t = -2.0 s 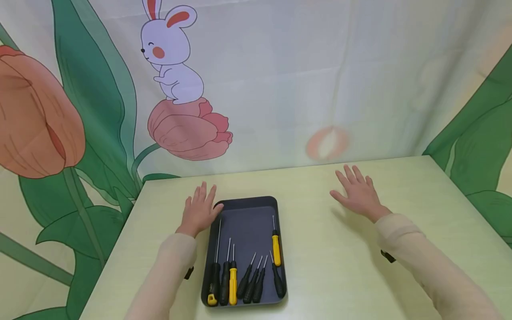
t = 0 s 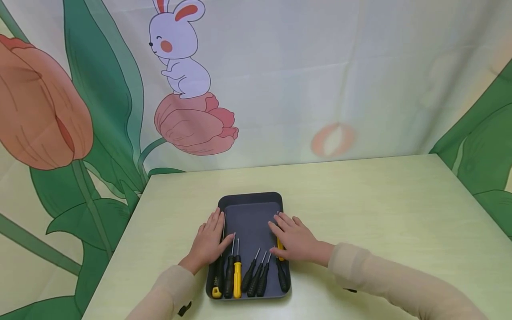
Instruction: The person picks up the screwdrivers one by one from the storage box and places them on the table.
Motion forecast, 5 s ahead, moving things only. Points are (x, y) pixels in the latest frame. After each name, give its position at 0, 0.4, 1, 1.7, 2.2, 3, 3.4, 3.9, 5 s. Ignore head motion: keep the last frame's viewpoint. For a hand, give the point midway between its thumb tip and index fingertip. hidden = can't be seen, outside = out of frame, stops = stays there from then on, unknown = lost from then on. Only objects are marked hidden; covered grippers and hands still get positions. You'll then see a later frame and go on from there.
yellow-handled screwdriver: (280, 244) hidden hidden (281, 255) (282, 255) (281, 261) (279, 259) (275, 247) (289, 222)
right hand: (263, 228) (265, 229) (268, 232) (267, 227) (266, 224) (259, 227) (260, 228) (262, 227) (276, 207)

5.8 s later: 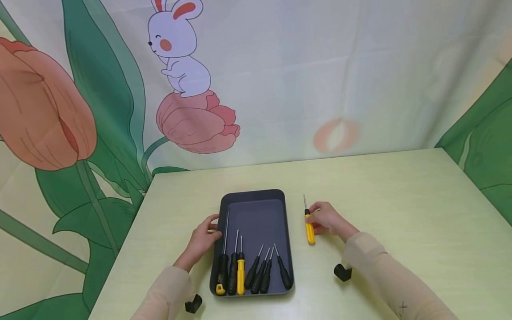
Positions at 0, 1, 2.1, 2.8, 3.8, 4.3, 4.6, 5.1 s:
right hand: (296, 210) (296, 213) (298, 213) (296, 204) (266, 236) (265, 246) (264, 248) (262, 251)

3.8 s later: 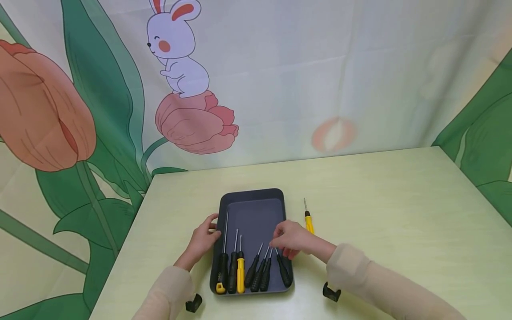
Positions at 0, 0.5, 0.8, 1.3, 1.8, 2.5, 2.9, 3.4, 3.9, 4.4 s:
small black screwdriver: (283, 268) (283, 268) (283, 268) hidden hidden (273, 246) (269, 250) (280, 241) (297, 226) (310, 219)
right hand: (265, 235) (264, 244) (263, 247) (261, 250) (263, 252) (262, 240) (257, 239) (267, 225) (284, 210) (297, 205)

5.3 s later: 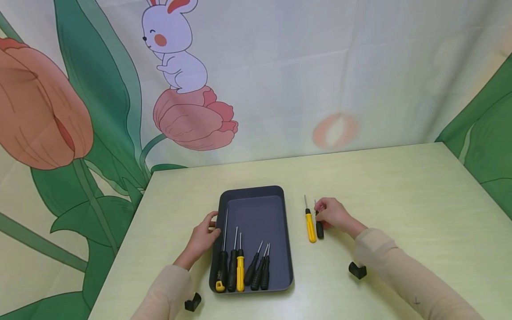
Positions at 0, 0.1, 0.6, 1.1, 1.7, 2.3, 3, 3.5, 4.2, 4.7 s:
right hand: (303, 208) (303, 208) (303, 208) (303, 208) (303, 209) (303, 208) (303, 197) (290, 202) (266, 227) (257, 241)

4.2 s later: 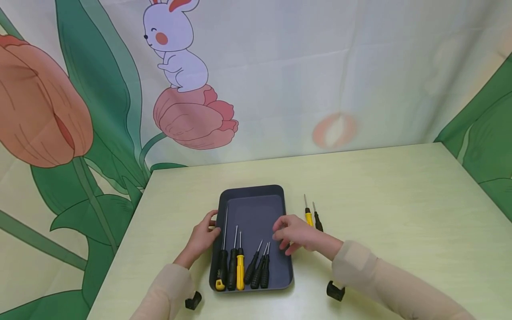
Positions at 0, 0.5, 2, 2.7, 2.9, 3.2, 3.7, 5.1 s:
small black screwdriver: (266, 268) (266, 268) (265, 274) (266, 270) (266, 265) (265, 255) (276, 231) (320, 210)
right hand: (266, 226) (257, 240) (256, 243) (255, 241) (255, 239) (255, 234) (265, 214) (306, 196)

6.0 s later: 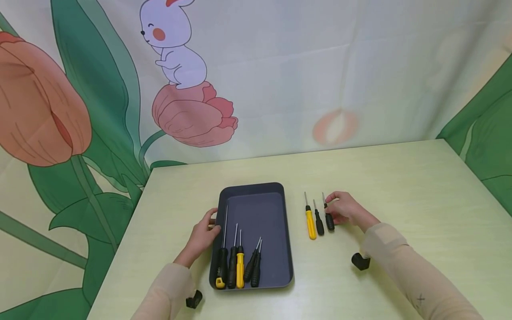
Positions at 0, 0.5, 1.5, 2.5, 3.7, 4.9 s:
right hand: (312, 200) (311, 202) (311, 204) (311, 205) (314, 202) (290, 202)

